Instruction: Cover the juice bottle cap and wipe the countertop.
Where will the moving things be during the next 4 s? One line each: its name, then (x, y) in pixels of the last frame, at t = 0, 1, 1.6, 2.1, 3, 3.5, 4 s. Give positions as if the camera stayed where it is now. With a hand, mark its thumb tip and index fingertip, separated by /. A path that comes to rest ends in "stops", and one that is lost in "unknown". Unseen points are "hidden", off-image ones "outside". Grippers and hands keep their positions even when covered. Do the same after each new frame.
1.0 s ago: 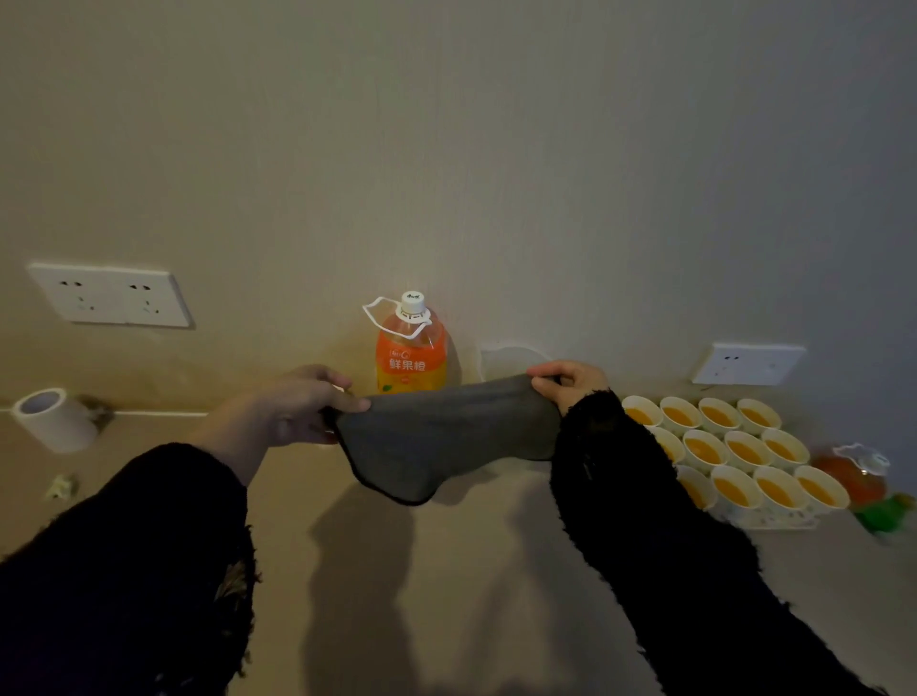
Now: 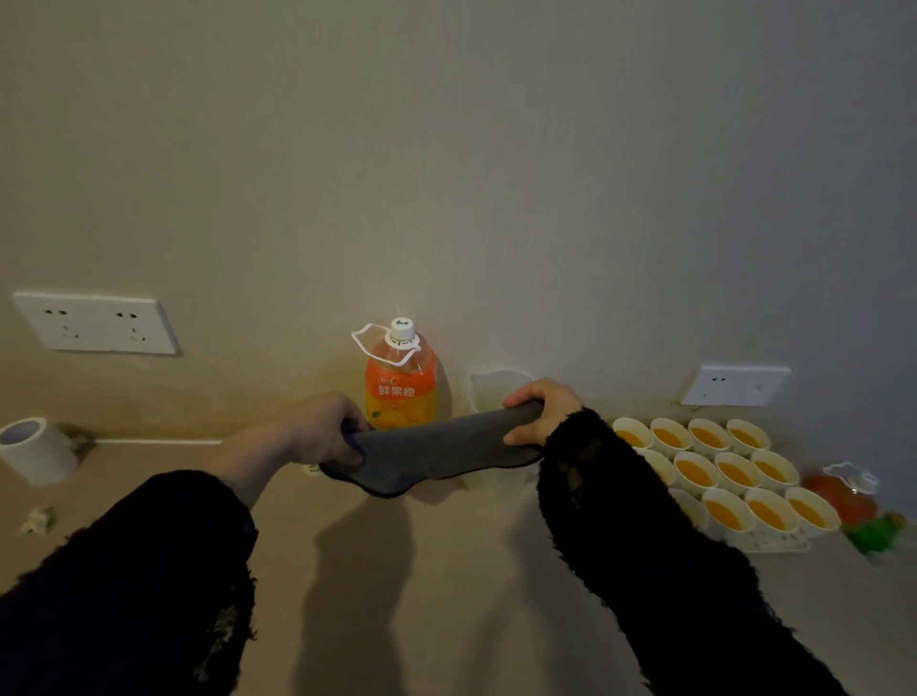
dark gray cleaning cloth: (434, 448) (437, 430) (432, 448) (428, 455) (306, 542) (254, 514) (243, 487)
left hand: (357, 462)/(366, 449) (369, 413)/(361, 416) (445, 351)/(452, 375) (437, 451)/(439, 436) (274, 554)/(287, 538) (231, 529)/(240, 517) (275, 493)/(256, 479)
right hand: (502, 438)/(503, 407) (508, 411)/(519, 407) (432, 394)/(421, 381) (429, 416)/(402, 451) (336, 543)/(350, 536) (303, 515)/(304, 516) (321, 507)/(310, 505)

